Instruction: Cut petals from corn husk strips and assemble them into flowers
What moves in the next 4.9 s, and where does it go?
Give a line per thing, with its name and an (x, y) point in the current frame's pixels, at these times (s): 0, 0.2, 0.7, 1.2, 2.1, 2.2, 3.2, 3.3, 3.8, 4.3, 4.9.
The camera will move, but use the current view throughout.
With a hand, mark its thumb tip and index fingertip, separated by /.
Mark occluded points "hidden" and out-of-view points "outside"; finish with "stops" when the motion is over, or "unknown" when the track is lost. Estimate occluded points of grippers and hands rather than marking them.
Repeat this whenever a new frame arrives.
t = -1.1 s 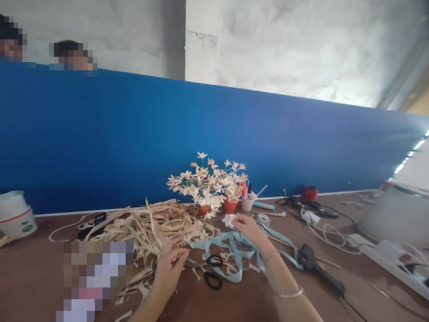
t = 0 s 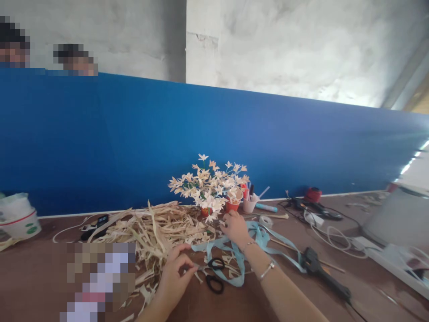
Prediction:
black-handled scissors: (211, 274) (211, 274) (211, 274) (211, 274) (211, 274) (211, 274) (204, 269) (205, 269) (211, 264) (201, 244) (210, 244)
wide pinkish corn husk piece: hidden hidden hidden hidden hidden hidden hidden hidden hidden (183, 227) (191, 238)
left hand: (193, 266)/(192, 270) (195, 269)/(196, 274) (192, 263)/(198, 263) (193, 266)/(194, 271) (193, 265)/(194, 269) (193, 266)/(194, 270) (182, 244)/(183, 254) (176, 240)/(180, 243) (163, 244)/(170, 247) (178, 223)/(182, 224) (190, 248)/(192, 249)
right hand: (224, 225)/(224, 224) (228, 217)/(227, 219) (238, 217)/(237, 218) stops

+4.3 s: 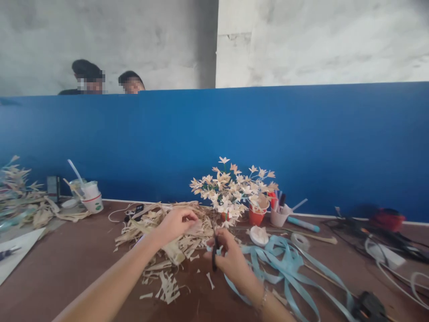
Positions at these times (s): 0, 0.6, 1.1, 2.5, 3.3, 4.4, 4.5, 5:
black-handled scissors: (214, 249) (223, 251) (225, 260) (202, 252) (197, 262) (213, 263) (214, 266) (224, 259)
long pale yellow corn husk strip: hidden hidden (160, 239) (163, 239) (181, 241) (198, 250) stops
wide pinkish corn husk piece: (199, 227) (206, 240) (203, 259) hidden hidden hidden hidden hidden
left hand: (194, 222)/(199, 224) (203, 249)/(206, 251) (209, 256)/(209, 266) (165, 230)/(163, 231) (187, 231)/(189, 222) (196, 249)/(201, 245) (203, 253)/(203, 254) (205, 252)/(199, 266)
right hand: (210, 253)/(214, 239) (215, 248)/(221, 240) (214, 260)/(222, 253) (211, 259)/(203, 244) (196, 275)/(197, 265) (200, 269)/(207, 263) (201, 270)/(208, 263) (212, 259)/(218, 257)

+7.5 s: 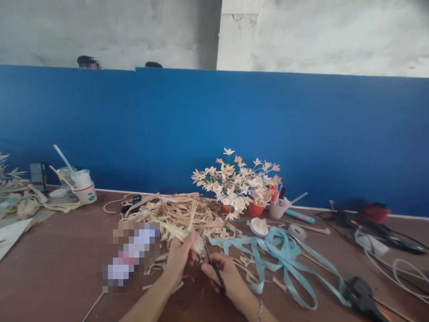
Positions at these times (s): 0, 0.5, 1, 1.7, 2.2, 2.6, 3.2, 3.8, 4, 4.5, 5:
black-handled scissors: (212, 264) (213, 265) (214, 268) stops
left hand: (196, 231)/(195, 248) (195, 229)/(193, 239) (195, 229)/(193, 238) (196, 233)/(194, 244) (198, 236)/(194, 246) (197, 236)/(192, 245) (197, 236)/(193, 244) (197, 236)/(192, 244) (197, 233)/(192, 244) (194, 229)/(194, 239) (193, 229)/(195, 238)
right hand: (201, 265)/(205, 270) (203, 269)/(207, 273) (204, 276)/(209, 279) (208, 285)/(211, 287) (209, 283)/(213, 286) (209, 281)/(213, 282) (210, 286)/(212, 284) (209, 285)/(213, 285) (208, 283)/(213, 281) (206, 277)/(210, 276) (205, 275)/(210, 276)

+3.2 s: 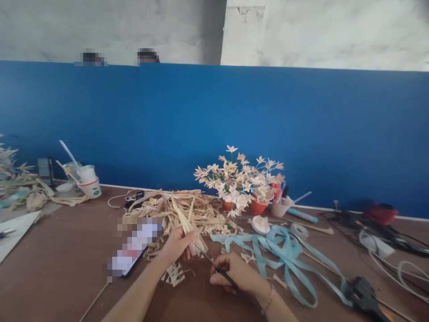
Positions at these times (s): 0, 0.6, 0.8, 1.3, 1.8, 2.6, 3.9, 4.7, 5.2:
black-handled scissors: (217, 267) (218, 268) (218, 266) (217, 264) (217, 265) (226, 263) (229, 272) (220, 252) (224, 245)
long pale yellow corn husk strip: (188, 228) (188, 228) (186, 227) (183, 227) (181, 228) (188, 224) (185, 226) (188, 227) (192, 240)
left hand: (199, 232)/(194, 239) (199, 232)/(194, 240) (198, 229)/(194, 240) (196, 225)/(196, 235) (195, 225)/(196, 234) (198, 229)/(194, 238) (199, 237)/(197, 246) (200, 229)/(200, 237) (208, 241)/(205, 256)
right hand: (210, 280)/(212, 279) (210, 279)/(214, 280) (209, 278)/(213, 276) (207, 272)/(211, 271) (206, 270)/(210, 271) (221, 274)/(222, 276) (227, 287)/(229, 287) (211, 257)/(213, 258) (213, 245)/(217, 253)

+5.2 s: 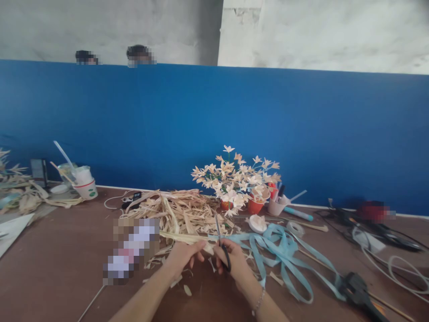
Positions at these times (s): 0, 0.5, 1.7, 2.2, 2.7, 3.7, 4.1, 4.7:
black-handled scissors: (222, 244) (211, 260) (213, 253) (216, 250) (220, 246) (211, 261) stops
long pale yellow corn husk strip: (190, 240) (177, 234) (185, 235) (188, 235) (197, 234) (188, 229) stops
left hand: (206, 241)/(203, 255) (191, 226)/(191, 239) (201, 232)/(201, 239) (205, 235)/(203, 245) (206, 237)/(205, 243) (197, 228)/(195, 237) stops
right hand: (211, 244)/(215, 253) (199, 264)/(203, 265) (202, 255)/(206, 258) (205, 249)/(208, 255) (209, 245)/(212, 256) (199, 262)/(205, 266) stops

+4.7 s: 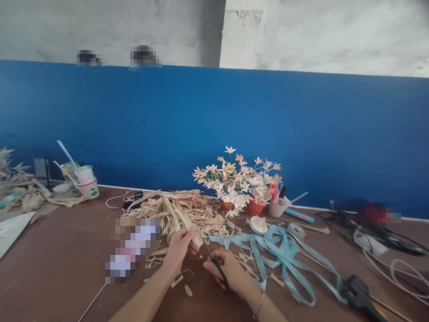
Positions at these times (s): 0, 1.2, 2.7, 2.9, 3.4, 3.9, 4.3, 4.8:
long pale yellow corn husk strip: (190, 229) (192, 228) (190, 225) (189, 225) (186, 224) (184, 225) (184, 227) (183, 223)
right hand: (201, 264)/(209, 268) (210, 275)/(216, 279) (210, 278)/(215, 279) (210, 277)/(216, 278) (210, 272)/(214, 272) (208, 271)/(213, 269) (207, 269)/(212, 268) (213, 268)/(216, 269)

